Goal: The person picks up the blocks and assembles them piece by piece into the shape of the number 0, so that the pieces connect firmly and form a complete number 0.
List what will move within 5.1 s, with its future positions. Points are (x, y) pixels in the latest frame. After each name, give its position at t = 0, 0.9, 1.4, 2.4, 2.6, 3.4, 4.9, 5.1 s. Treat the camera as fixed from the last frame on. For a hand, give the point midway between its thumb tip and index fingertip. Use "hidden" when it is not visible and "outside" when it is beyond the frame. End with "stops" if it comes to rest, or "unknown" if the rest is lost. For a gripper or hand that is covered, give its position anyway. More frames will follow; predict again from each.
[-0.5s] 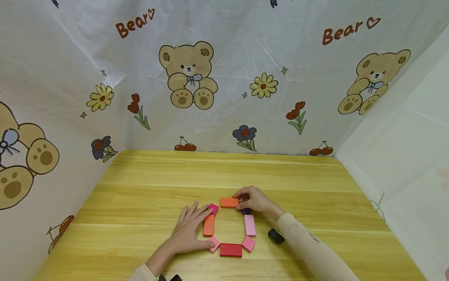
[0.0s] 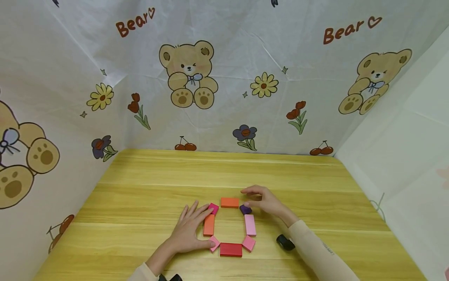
right hand: (246, 198) (252, 219) stops

